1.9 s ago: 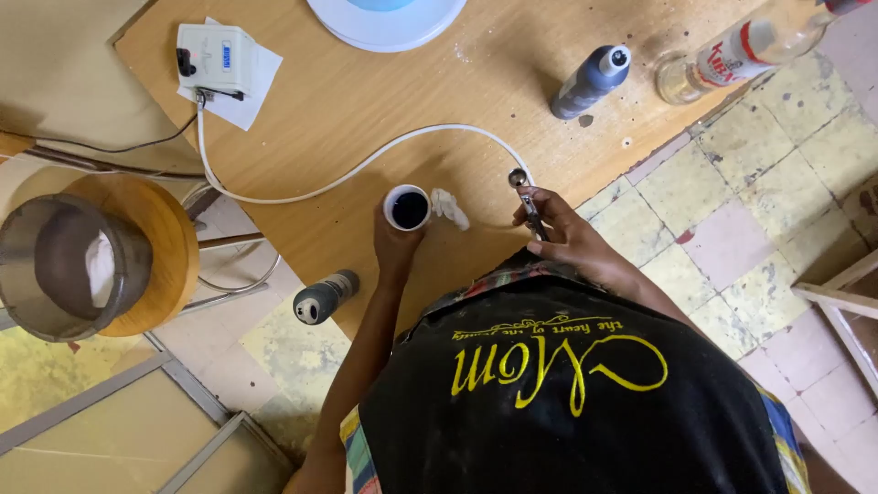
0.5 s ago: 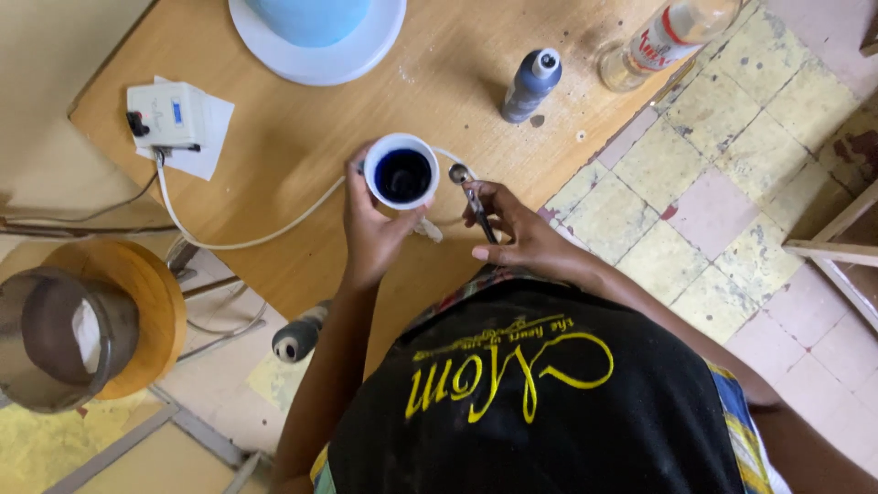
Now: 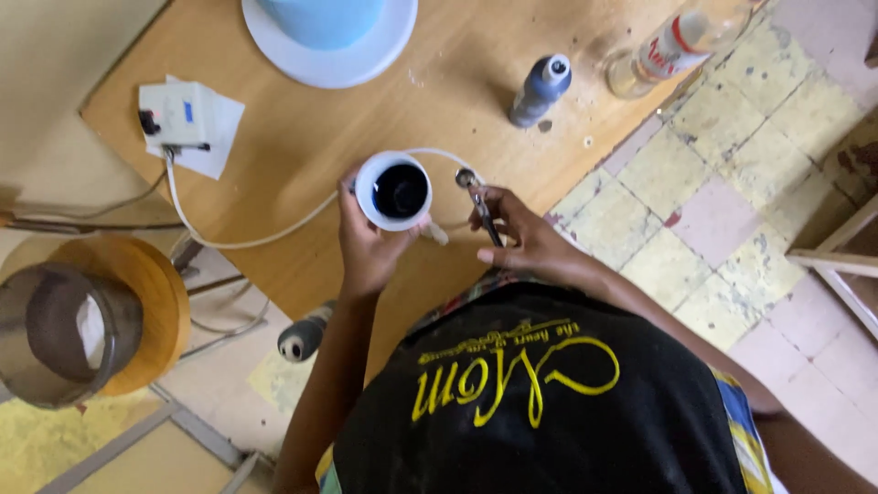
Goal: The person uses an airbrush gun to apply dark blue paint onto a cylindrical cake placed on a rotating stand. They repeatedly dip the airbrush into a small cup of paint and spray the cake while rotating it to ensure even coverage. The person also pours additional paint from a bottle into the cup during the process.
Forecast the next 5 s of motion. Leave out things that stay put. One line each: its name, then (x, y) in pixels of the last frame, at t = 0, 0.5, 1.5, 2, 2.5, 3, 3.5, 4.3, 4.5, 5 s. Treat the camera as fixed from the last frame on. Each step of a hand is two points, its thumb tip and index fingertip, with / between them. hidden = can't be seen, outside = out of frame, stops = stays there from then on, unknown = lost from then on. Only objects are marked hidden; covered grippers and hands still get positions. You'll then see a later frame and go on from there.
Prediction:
small white paint cup: (394, 191) (420, 169) (442, 156) (443, 153) (442, 150) (382, 214) (369, 277) (377, 255) stops
airbrush gun: (480, 206) (478, 213) (482, 210) (482, 208) (484, 208) (444, 141) (430, 91) (421, 86) (411, 101) (418, 92)
white airbrush hose: (305, 221) (305, 221) (305, 221) (305, 221) (305, 221) (305, 221) (322, 190) (316, 185) (314, 187) (300, 194)
left hand: (427, 220)/(365, 166) (425, 185)/(408, 132) (417, 176)/(451, 127) (416, 170)/(452, 123) (417, 165)/(447, 124) (409, 230)/(358, 201) (395, 288)/(347, 268) (335, 198)/(337, 172) (302, 156)/(338, 143) (284, 96)/(331, 91)
right hand: (481, 260)/(476, 193) (480, 266)/(469, 193) (487, 261)/(470, 188) (486, 260)/(471, 187) (486, 261)/(471, 186) (448, 198)/(441, 125) (429, 134)/(421, 73) (430, 129)/(409, 72) (425, 146)/(401, 89) (426, 138)/(406, 79)

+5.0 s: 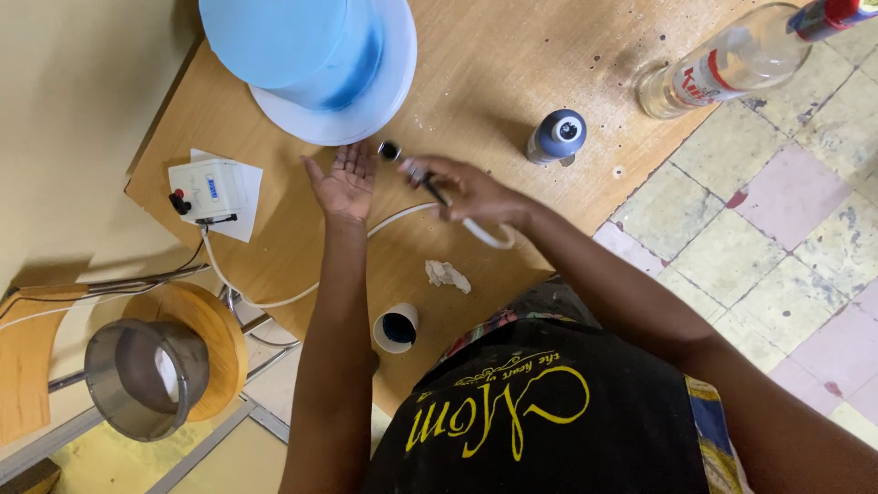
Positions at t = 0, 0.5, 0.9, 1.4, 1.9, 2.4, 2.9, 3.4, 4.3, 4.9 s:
airbrush gun: (417, 174) (440, 144) (437, 131) (408, 175) (426, 144) (424, 150) (401, 182) (427, 138) (395, 178) (399, 159)
white airbrush hose: (313, 288) (361, 242) (362, 239) (350, 250) (346, 247) (347, 249) (342, 257) (344, 256) (348, 250) (349, 247)
left hand: (297, 159)/(343, 141) (277, 159)/(314, 143) (299, 144)/(337, 139) (262, 149)/(299, 141) (276, 144)/(318, 139) (287, 147)/(328, 138) (277, 152)/(311, 144) (261, 155)/(293, 146) (289, 148)/(331, 143) (287, 140)/(322, 135)
right hand: (429, 222)/(404, 160) (444, 190)/(431, 130) (437, 177)/(432, 113) (420, 214)/(399, 161) (434, 187)/(418, 131) (429, 197)/(418, 134) (412, 222)/(390, 170) (434, 185)/(419, 124) (410, 222)/(385, 164) (415, 204)/(393, 147)

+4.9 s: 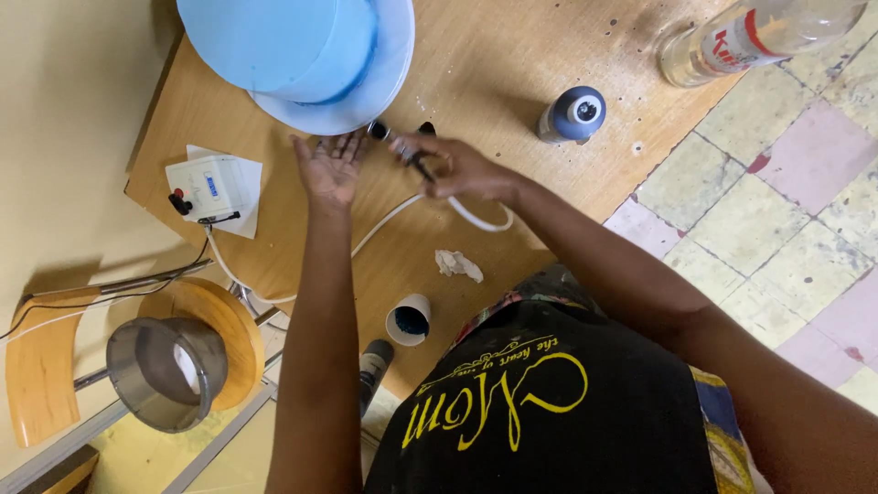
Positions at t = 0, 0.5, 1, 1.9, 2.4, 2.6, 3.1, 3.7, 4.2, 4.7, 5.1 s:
airbrush gun: (406, 152) (424, 136) (430, 119) (405, 195) (408, 185) (423, 152) (390, 202) (390, 200) (416, 173) (397, 205) (403, 190)
blue cake on white turntable: (302, 52) (302, 52) (302, 52) (292, 60) (291, 57) (291, 59) (294, 61) (302, 70) stops
white airbrush hose: (358, 250) (361, 238) (361, 260) (361, 258) (363, 253) (358, 258) (356, 262) (306, 322) (310, 317) (298, 320) (296, 315)
left hand: (288, 133)/(323, 125) outside unknown
right hand: (425, 200)/(399, 139) (441, 179)/(415, 124) (435, 165)/(419, 101) (418, 238)/(392, 179) (427, 225)/(400, 168) (433, 207)/(410, 140) (409, 248)/(376, 183) (404, 258)/(374, 184) (423, 237)/(405, 155) (413, 256)/(386, 188) (413, 241)/(390, 170)

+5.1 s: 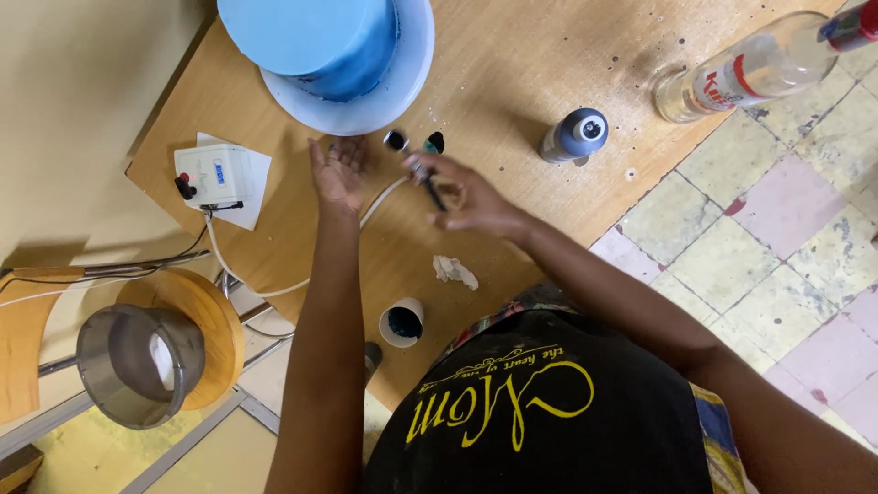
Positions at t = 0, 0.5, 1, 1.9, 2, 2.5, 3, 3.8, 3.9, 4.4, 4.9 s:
airbrush gun: (420, 172) (432, 162) (444, 124) (400, 154) (419, 135) (428, 156) (435, 142) (441, 158) (455, 139) (450, 126) (429, 142)
white airbrush hose: (305, 284) (316, 272) (314, 268) (353, 238) (357, 257) (369, 276) (361, 274) (323, 198) (329, 197) (311, 196) (321, 191)
left hand: (305, 138)/(338, 129) (328, 166)/(347, 156) (338, 148)/(353, 134) (280, 140)/(305, 131) (273, 141)/(295, 131) (336, 128)/(352, 129) (390, 267)/(388, 254) (374, 147)/(370, 145) (379, 145)/(374, 136) (344, 154)/(328, 136) (358, 144)/(350, 131)
right hand: (425, 222)/(409, 152) (434, 215)/(422, 147) (447, 181)/(433, 107) (415, 205)/(396, 134) (425, 188)/(413, 115) (437, 204)/(421, 136) (450, 181)/(431, 124) (456, 209)/(435, 141) (461, 195)/(446, 124) (459, 182)/(442, 112) (442, 194)/(419, 129)

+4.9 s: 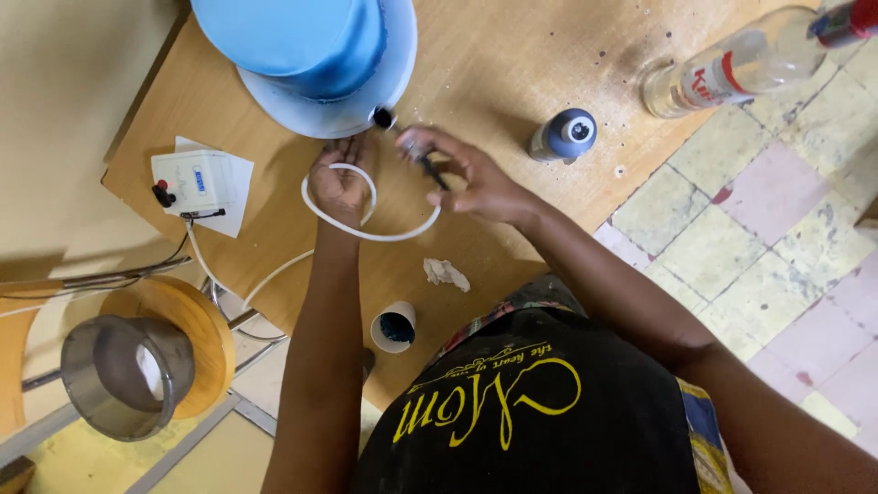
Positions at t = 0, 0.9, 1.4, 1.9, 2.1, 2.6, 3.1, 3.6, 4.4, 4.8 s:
airbrush gun: (413, 148) (432, 102) (421, 144) (403, 186) (422, 152) (418, 161) (418, 142) (418, 138) (388, 186) (384, 162)
blue cake on white turntable: (307, 52) (288, 52) (278, 78) (290, 91) (293, 97) (298, 92) (294, 92) (286, 96) (277, 103) (277, 104)
white airbrush hose: (306, 195) (312, 195) (324, 202) (334, 195) (332, 198) (322, 200) (318, 198) (314, 202) (306, 204) (315, 205)
left hand: (342, 145)/(334, 131) (348, 152)/(339, 128) (356, 156)/(343, 129) (364, 152)/(350, 127) (361, 151)/(347, 125) (349, 153)/(336, 127) (346, 150)/(335, 132) (344, 156)/(335, 129) (334, 157)/(325, 137) (343, 158)/(335, 136)
right hand: (427, 202)/(402, 134) (443, 161)/(427, 91) (425, 204)/(412, 135) (413, 235)/(398, 172) (425, 200)/(416, 145) (425, 212)/(409, 149) (424, 186)/(409, 129) (424, 187)/(412, 130) (405, 232)/(382, 171) (396, 217)/(378, 146)

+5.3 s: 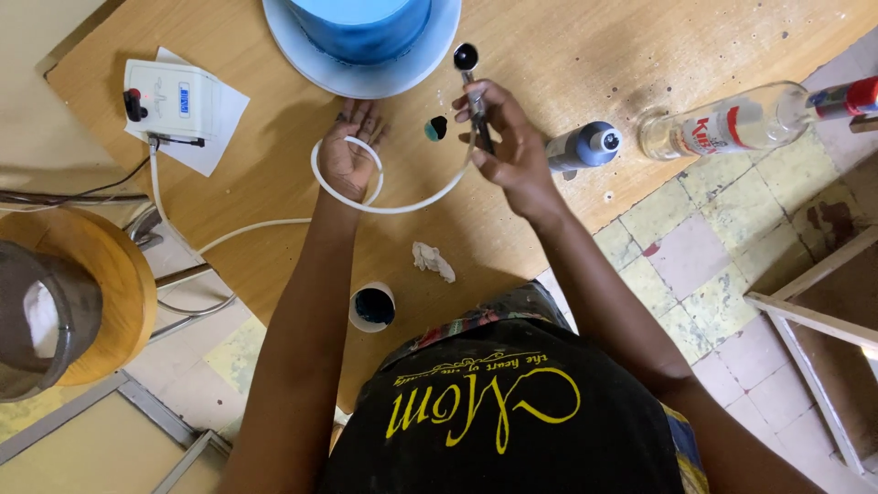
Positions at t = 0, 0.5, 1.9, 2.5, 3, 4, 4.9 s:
airbrush gun: (476, 103) (413, 163) (456, 120) (429, 154) (446, 147) (458, 124) (461, 119)
white airbrush hose: (316, 167) (316, 163) (292, 154) (308, 157) stops
left hand: (360, 125)/(355, 97) (361, 124)/(356, 95) (335, 113)/(327, 90) (350, 116)/(346, 99) (351, 119)/(345, 98) (348, 119)/(344, 97) (355, 111)/(346, 101)
right hand: (466, 161)/(467, 87) (413, 221)/(410, 144) (453, 170)/(448, 102) (431, 208)/(424, 135) (456, 206)/(440, 129) (457, 189)/(449, 105) (455, 183)/(448, 102)

